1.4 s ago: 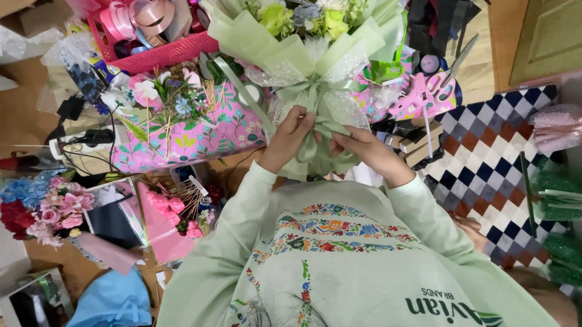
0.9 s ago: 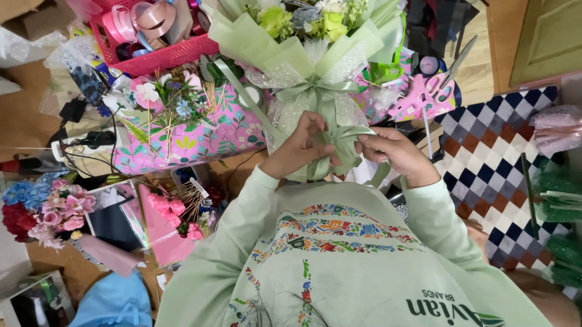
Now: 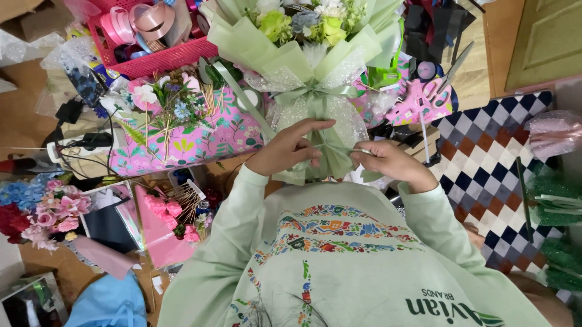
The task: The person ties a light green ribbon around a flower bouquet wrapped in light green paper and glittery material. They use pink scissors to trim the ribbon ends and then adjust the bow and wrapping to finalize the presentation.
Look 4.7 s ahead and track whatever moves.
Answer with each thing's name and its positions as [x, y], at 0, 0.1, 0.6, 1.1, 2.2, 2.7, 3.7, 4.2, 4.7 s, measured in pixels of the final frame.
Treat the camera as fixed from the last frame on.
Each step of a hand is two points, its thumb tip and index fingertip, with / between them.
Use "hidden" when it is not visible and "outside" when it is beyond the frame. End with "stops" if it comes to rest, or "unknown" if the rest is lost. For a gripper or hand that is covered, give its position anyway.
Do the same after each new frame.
light green ribbon bow: [327, 148] [329, 147] [332, 121] [318, 101] [310, 90] [305, 95] stops
left hand: [318, 150]/[333, 122] [319, 144]/[339, 124] [326, 145]/[337, 98] [309, 104]/[310, 104] [306, 93]/[302, 88] [310, 131]/[307, 130] [337, 169]/[337, 144] [335, 164]/[331, 163] [335, 204]/[346, 201]
right hand: [353, 151]/[359, 165] [347, 171]/[346, 155] [326, 133]/[331, 134] [324, 105]/[327, 106] [318, 94]/[312, 90] [312, 96]/[313, 98] stops

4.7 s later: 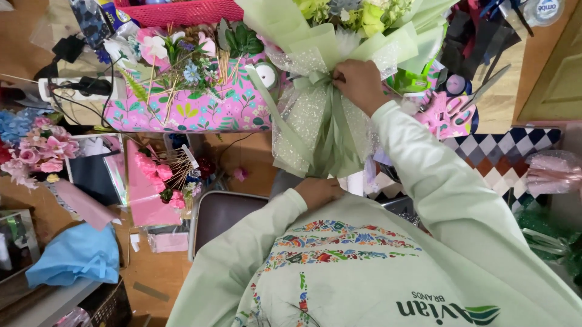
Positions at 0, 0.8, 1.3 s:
light green ribbon strip: [275, 114] [270, 111] [345, 132]
left hand: [333, 197]/[344, 196] [291, 130]/[289, 128] [345, 176]/[347, 179]
right hand: [335, 82]/[337, 81] [338, 81]/[343, 79] [343, 123]/[335, 119]

